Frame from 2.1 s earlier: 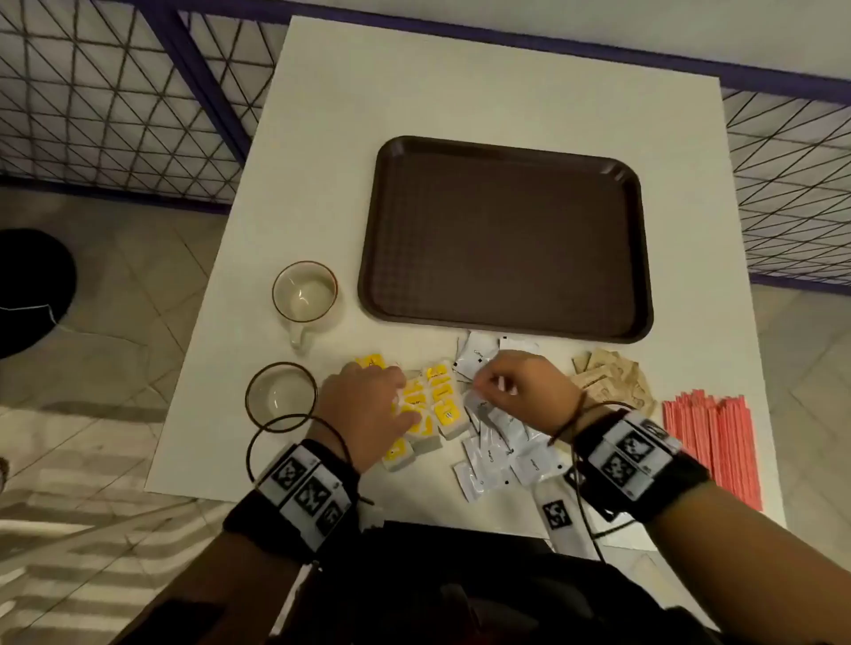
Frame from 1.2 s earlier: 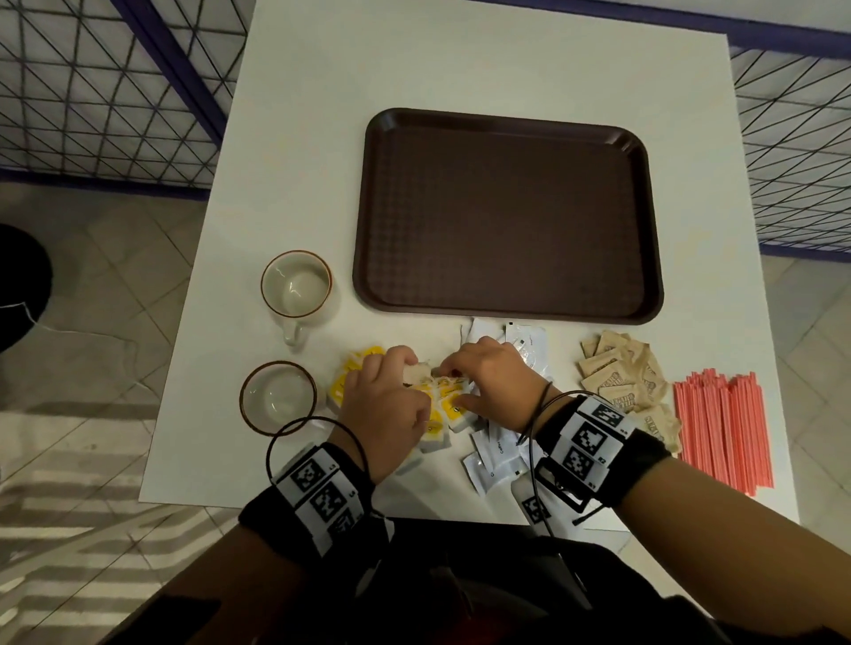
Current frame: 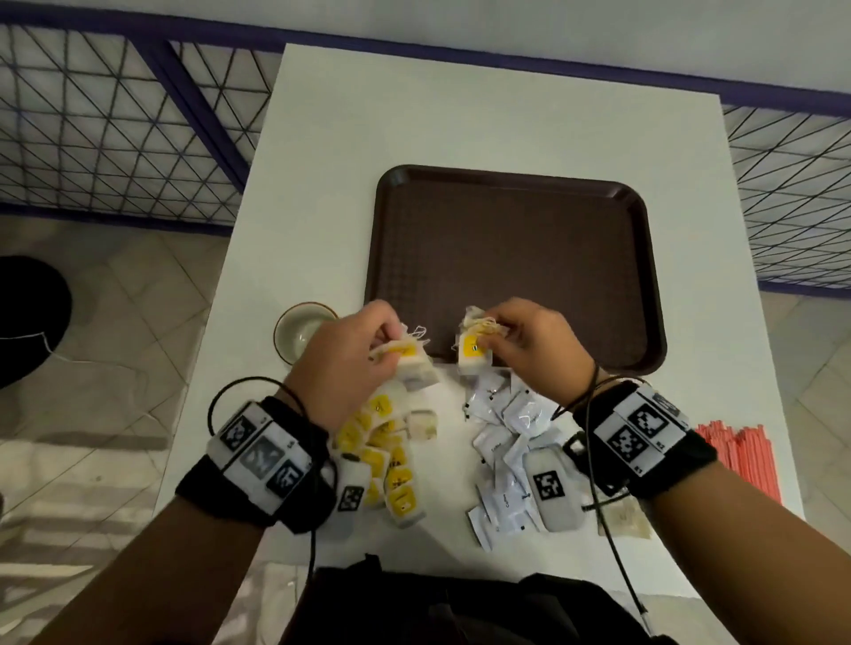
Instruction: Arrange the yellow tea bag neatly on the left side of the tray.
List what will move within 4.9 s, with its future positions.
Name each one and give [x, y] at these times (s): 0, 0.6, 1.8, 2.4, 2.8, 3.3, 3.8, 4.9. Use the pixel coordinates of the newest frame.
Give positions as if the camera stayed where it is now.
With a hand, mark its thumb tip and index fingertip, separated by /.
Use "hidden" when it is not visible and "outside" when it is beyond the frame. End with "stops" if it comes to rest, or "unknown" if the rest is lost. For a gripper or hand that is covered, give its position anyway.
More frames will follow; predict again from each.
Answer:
bunch of yellow tea bags: [411, 360] [417, 193] [412, 186] [408, 184] [406, 189] [404, 193] stops
bunch of yellow tea bags: [475, 343] [425, 219] [402, 224] stops
left hand: [395, 353]/[399, 340] [411, 182]/[418, 179] [397, 224]/[398, 218] [395, 196]/[393, 174] [394, 211]/[396, 196] [388, 167]/[392, 157] [394, 166]/[396, 169] [391, 159]/[389, 151]
right hand: [484, 338]/[484, 328] [434, 210]/[429, 209] [424, 222]/[416, 213] [426, 207]/[425, 195] [424, 213]/[420, 202] [431, 203]/[421, 183] [428, 193]/[418, 181] [425, 198]/[412, 185]

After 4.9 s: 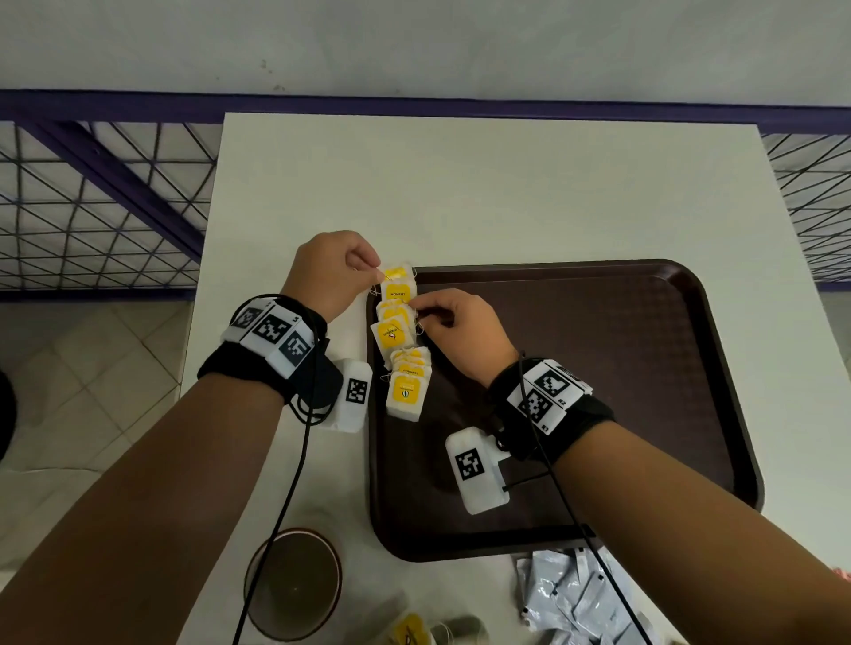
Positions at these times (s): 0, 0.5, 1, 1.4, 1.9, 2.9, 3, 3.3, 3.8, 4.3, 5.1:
bunch of yellow tea bags: [408, 383] [408, 383] [408, 383] [408, 383] [408, 383] [408, 383] [408, 383] [408, 383] [414, 405] [413, 427] [411, 431]
left hand: [379, 272]/[376, 261] [384, 277]/[396, 277] [382, 282]/[391, 277] [379, 280]/[391, 277] [373, 280]/[379, 266] [383, 343]/[379, 326] [384, 343]/[381, 318] [382, 337]/[380, 307] [394, 367]/[392, 324] [387, 359]/[388, 356] [402, 344]/[400, 341]
right hand: [429, 316]/[411, 300] [437, 319]/[414, 309] [433, 321]/[408, 306] [436, 321]/[414, 321] [438, 312]/[418, 293] [426, 340]/[412, 332] [432, 344]/[414, 336] [443, 354]/[419, 340] [426, 377]/[416, 375] [422, 398]/[414, 395] [418, 396]/[408, 396]

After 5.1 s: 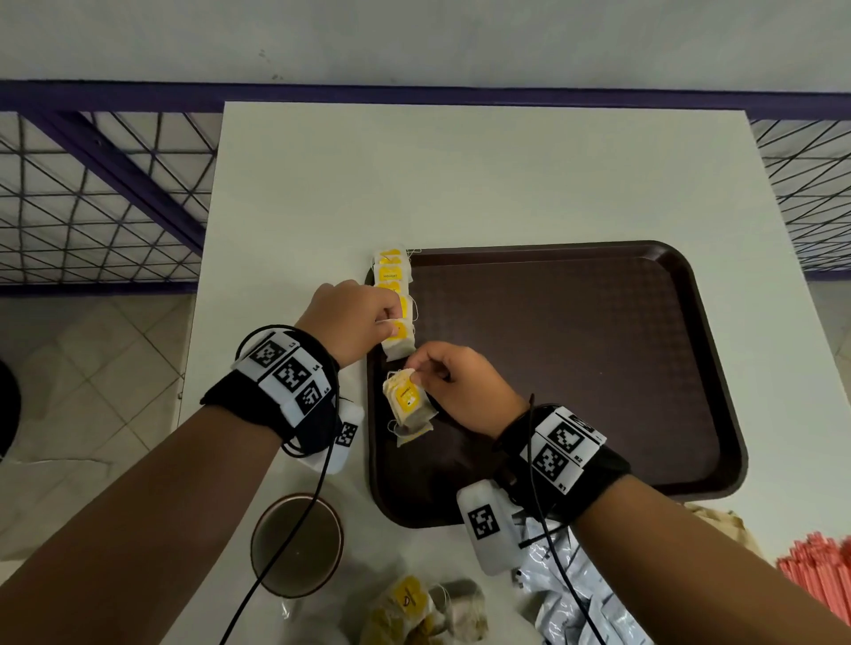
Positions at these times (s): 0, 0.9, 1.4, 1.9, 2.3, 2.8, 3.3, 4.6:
bunch of yellow tea bags: [408, 402] [399, 378] [395, 377] [399, 381] [398, 377] [409, 391] [410, 393] [400, 389]
left hand: [400, 322]/[397, 319] [392, 354]/[393, 346] [383, 339]/[387, 339] [379, 342]/[387, 336] [388, 363]/[380, 338] [378, 364]/[385, 361] [392, 369]/[391, 377] [376, 335]/[384, 325]
right hand: [415, 372]/[406, 372] [409, 363]/[412, 348] [403, 382]/[409, 337] [404, 388]/[412, 349] [396, 429]/[430, 405] [428, 448]/[437, 420] [421, 407]/[425, 368] [420, 365]/[411, 342]

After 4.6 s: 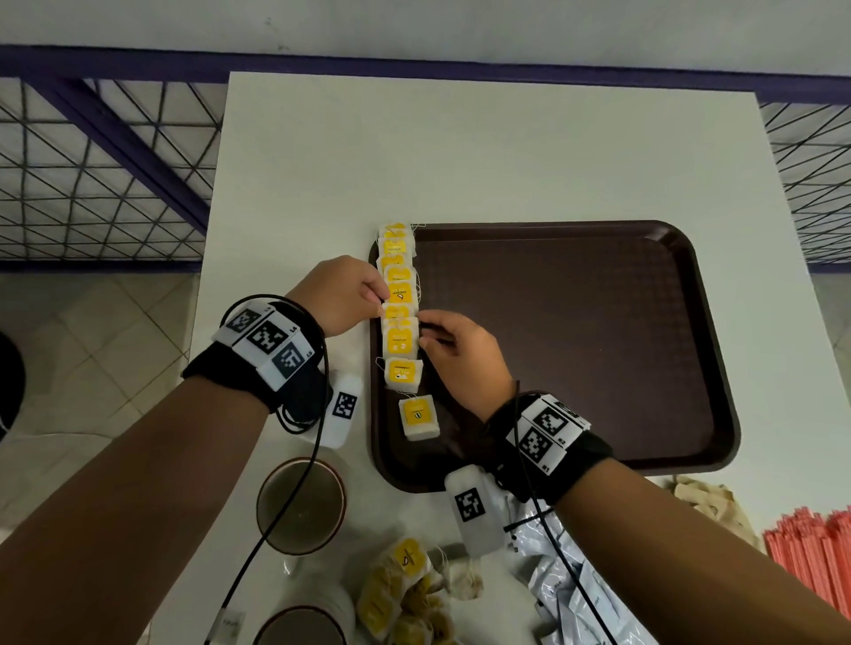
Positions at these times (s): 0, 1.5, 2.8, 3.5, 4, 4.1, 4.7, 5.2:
left hand: [380, 306]/[388, 297] [401, 366]/[397, 365] [384, 337]/[395, 334] [385, 331]/[396, 327] [384, 316]/[392, 310] [385, 315]/[392, 310] [382, 313]/[381, 320] [385, 319]/[387, 320]
right hand: [423, 337]/[414, 314] [417, 433]/[425, 387] [411, 398]/[407, 393] [406, 385]/[418, 377] [425, 370]/[410, 352] [425, 368]/[411, 352] [420, 378]/[403, 357] [427, 370]/[404, 360]

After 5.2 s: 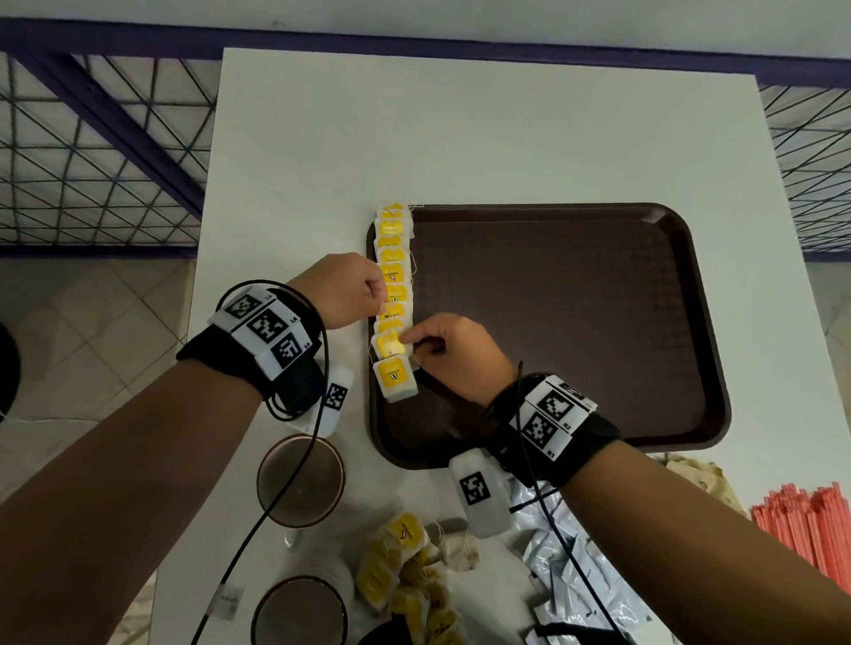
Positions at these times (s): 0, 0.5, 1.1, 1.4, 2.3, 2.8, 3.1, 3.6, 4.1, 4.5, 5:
left hand: [383, 300]/[385, 300] [383, 304]/[387, 302] [374, 294]/[379, 290] [385, 314]/[385, 309] [383, 340]/[380, 340] [384, 338]/[382, 340] [389, 311]/[376, 312] [384, 306]/[385, 301] [370, 285]/[375, 277] [370, 268]/[376, 257] [376, 249]/[382, 239]
right hand: [425, 350]/[402, 341] [426, 365]/[410, 350] [424, 340]/[407, 318] [425, 370]/[425, 357] [408, 383]/[417, 385] [409, 383]/[415, 391] [420, 360]/[420, 363] [425, 344]/[407, 314] [432, 325]/[413, 291] [432, 302]/[416, 256] [421, 261]/[417, 217]

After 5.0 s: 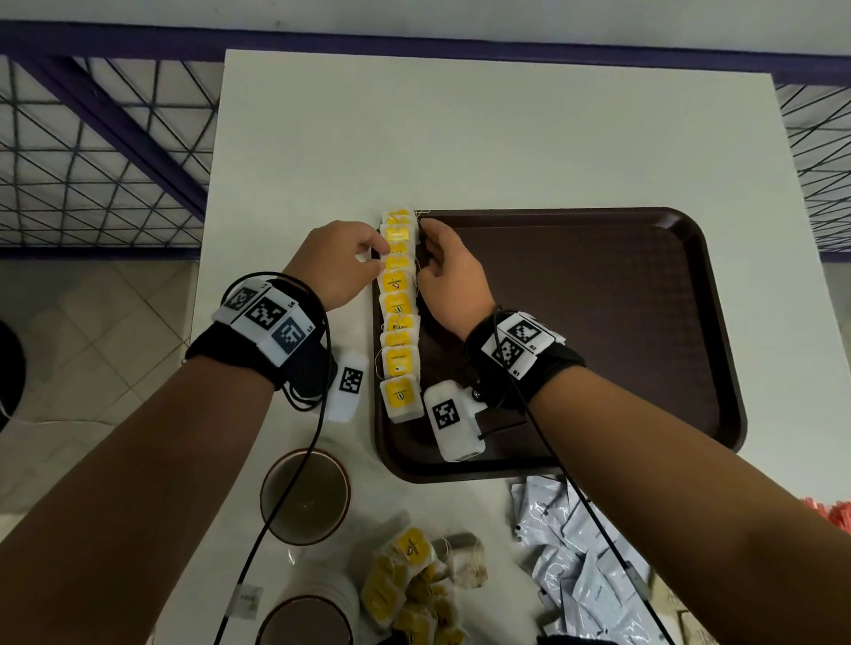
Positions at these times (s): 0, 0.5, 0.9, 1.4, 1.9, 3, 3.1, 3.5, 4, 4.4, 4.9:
bunch of yellow tea bags: [400, 356] [400, 356] [400, 356] [399, 355] [399, 355] [393, 332] stops
pale tea bag: [464, 560] [464, 560] [464, 560] [464, 560] [464, 560] [464, 560] [464, 560] [462, 567] [482, 576] [479, 562] [492, 570]
left hand: [381, 257]/[387, 246] [387, 248]/[393, 231] [369, 320]/[379, 318] [383, 311]/[384, 316] [377, 313]/[374, 321] [431, 424]/[446, 413] [443, 493]/[455, 473] [395, 565]/[418, 538] [415, 544]/[439, 507] [415, 551]/[429, 532] [430, 551]/[435, 551]
right hand: [427, 268]/[423, 223] [424, 264]/[418, 222] [446, 347]/[423, 322] [425, 339]/[404, 308] [440, 333]/[416, 304] [493, 464]/[467, 446] [498, 509]/[474, 493] [482, 600]/[468, 570] [503, 611]/[475, 565] [505, 578]/[477, 560] [507, 576]/[505, 576]

